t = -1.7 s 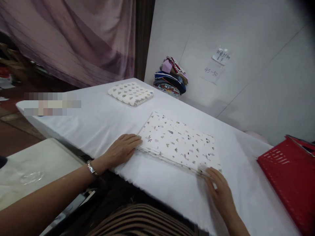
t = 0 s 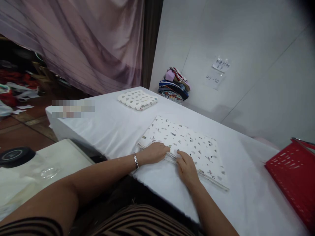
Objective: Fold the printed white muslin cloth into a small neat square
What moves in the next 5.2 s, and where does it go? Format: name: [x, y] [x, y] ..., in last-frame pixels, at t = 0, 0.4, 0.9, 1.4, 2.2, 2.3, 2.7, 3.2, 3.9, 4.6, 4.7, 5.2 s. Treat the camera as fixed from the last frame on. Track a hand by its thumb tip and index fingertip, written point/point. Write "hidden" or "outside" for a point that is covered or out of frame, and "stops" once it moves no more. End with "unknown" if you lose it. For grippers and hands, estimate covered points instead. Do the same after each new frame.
left hand: [165, 153]/[166, 154] [165, 154]/[164, 155] [167, 156]/[169, 157] [167, 157]/[165, 159] [168, 156]/[167, 157] [167, 156]/[167, 158] [166, 156]/[166, 157] [166, 156]/[166, 157] [164, 155]/[163, 158] [142, 149]/[144, 149] [135, 146]/[138, 144] [140, 138]/[136, 146]
right hand: [181, 162]/[175, 160] [179, 160]/[175, 159] [179, 162]/[174, 162] [177, 162]/[174, 158] [176, 161]/[173, 158] [176, 161]/[173, 158] [175, 161]/[172, 156] [175, 160]/[173, 156] [176, 162]/[171, 159] [161, 168]/[157, 156] [160, 168]/[157, 155] [145, 166]/[145, 153]

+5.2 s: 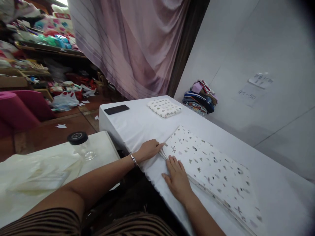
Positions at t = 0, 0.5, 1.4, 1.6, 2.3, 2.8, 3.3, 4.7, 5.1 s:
white muslin cloth with small mixed prints: [209, 168] [209, 168] [208, 167] [208, 167] [208, 166] [208, 166] [208, 167] [208, 168] [204, 160]
left hand: [163, 144]/[158, 151] [158, 151]/[158, 152] [159, 149]/[157, 151] [159, 151]/[157, 152] [160, 151]/[160, 152] [165, 151]/[164, 146] [163, 150]/[163, 146] [162, 151]/[164, 145] [166, 148]/[163, 144]
right hand: [164, 174]/[165, 160] [166, 161]/[164, 153] [168, 153]/[165, 152] [167, 152]/[165, 153] [169, 152]/[166, 153] [168, 153]/[166, 151] [167, 153]/[165, 154] [165, 152]/[164, 154] [166, 158]/[166, 155]

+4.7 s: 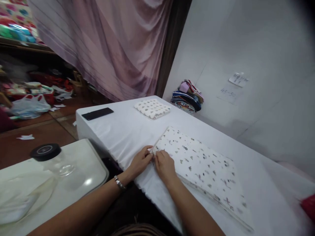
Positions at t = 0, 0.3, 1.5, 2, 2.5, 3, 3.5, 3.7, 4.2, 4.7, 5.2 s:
white muslin cloth with small mixed prints: [198, 167] [194, 159] [187, 155] [195, 168] [194, 163] [189, 161] [190, 162] [191, 164] [191, 163] [193, 165] [194, 163]
right hand: [156, 156]/[154, 157] [156, 162]/[157, 158] [243, 209]/[253, 225] unknown

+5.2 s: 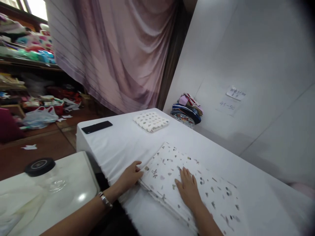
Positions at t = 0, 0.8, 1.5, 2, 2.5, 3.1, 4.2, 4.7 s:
white muslin cloth with small mixed prints: [190, 185] [191, 185] [185, 187] [181, 188] [195, 173] [198, 167] [201, 168] [201, 169]
left hand: [141, 173]/[141, 164] [148, 165]/[147, 158] [168, 149]/[167, 143] [173, 148]/[173, 145] [183, 140]/[183, 137] [182, 161]/[183, 154] [196, 185]/[195, 187] [197, 185]/[195, 187]
right hand: [177, 179]/[180, 170] [181, 171]/[178, 168] [231, 185]/[233, 179] [226, 184]/[228, 183] [233, 169]/[236, 167] [224, 190]/[225, 182] [212, 199]/[208, 195] [213, 202]/[209, 196]

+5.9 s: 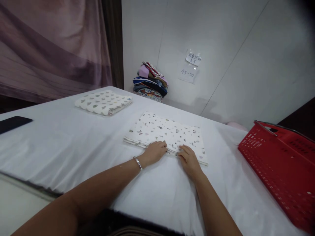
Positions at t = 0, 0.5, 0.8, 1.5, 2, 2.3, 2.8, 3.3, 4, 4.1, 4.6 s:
left hand: [166, 151]/[166, 153] [165, 150]/[166, 153] [165, 151]/[166, 154] [165, 152]/[168, 152] [162, 153]/[163, 152] [153, 149]/[154, 150] [152, 148]/[152, 149] [152, 149]/[153, 149] [152, 149]/[150, 150] [151, 150]/[150, 150] [151, 147]/[149, 149]
right hand: [181, 155]/[178, 156] [179, 154]/[176, 155] [180, 156]/[177, 158] [179, 157]/[176, 153] [179, 156]/[176, 155] [178, 156]/[175, 155] [162, 150]/[159, 151] [163, 150]/[160, 151] [161, 152]/[160, 152] [161, 153]/[159, 151] [163, 151]/[160, 150]

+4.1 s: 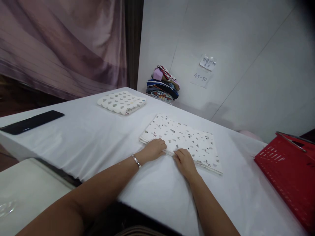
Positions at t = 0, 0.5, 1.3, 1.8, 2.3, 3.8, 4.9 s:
left hand: [165, 152]/[164, 151] [165, 149]/[163, 151] [153, 145]/[155, 146] [145, 139]/[148, 141] [139, 139]/[144, 139] [154, 146]/[154, 147] [153, 148]/[155, 145]
right hand: [175, 156]/[173, 154] [177, 154]/[174, 153] [177, 155]/[173, 153] [176, 156]/[173, 154] [176, 156]/[173, 154] [162, 149]/[160, 150] [160, 152]/[160, 151]

